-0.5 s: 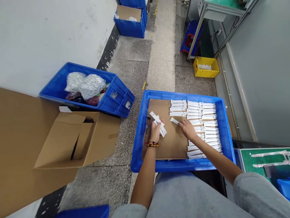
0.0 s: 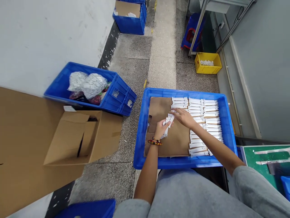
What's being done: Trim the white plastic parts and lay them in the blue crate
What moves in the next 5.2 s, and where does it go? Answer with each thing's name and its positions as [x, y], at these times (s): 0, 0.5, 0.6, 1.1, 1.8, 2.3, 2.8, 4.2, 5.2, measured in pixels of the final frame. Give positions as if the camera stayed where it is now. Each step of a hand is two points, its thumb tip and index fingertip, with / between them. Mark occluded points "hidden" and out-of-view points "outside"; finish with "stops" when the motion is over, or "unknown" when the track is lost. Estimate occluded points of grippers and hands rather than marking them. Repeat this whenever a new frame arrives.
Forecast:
bunch of white plastic strips: [167, 124] [158, 125] [159, 126] [163, 122] [155, 125] [157, 125] [162, 125] [167, 126] [174, 127]
white plastic strip: [177, 111] [178, 117] stops
white plastic strip: hidden [175, 121] [176, 121] [176, 119] [175, 124] [177, 122] [171, 134] [177, 124] [179, 121]
left hand: [172, 121]/[172, 120] [156, 116]/[158, 118] [159, 117]/[159, 119] [165, 117]/[165, 117] [154, 116]/[156, 117] [156, 117]/[159, 117] [166, 118]/[166, 117] [168, 120]/[167, 118] [175, 126]/[173, 123]
right hand: [176, 116]/[171, 115] [180, 122]/[179, 121] [181, 122]/[180, 122] [183, 119]/[181, 118] [183, 122]/[182, 121] [169, 132]/[170, 126] [178, 135]/[174, 136] [169, 131]/[170, 129] [175, 126]/[175, 121]

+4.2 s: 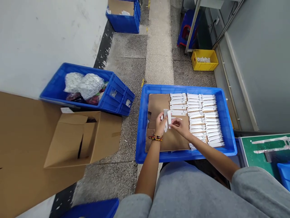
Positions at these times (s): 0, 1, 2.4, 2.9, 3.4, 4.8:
bunch of white plastic strips: [167, 119] [173, 120] [177, 125] [211, 133] hidden hidden
left hand: [168, 114]/[166, 113] [175, 121]/[173, 118] unknown
right hand: [169, 125]/[170, 124] [174, 120]/[174, 116] [183, 126]/[181, 125] [247, 149]/[239, 134] outside outside

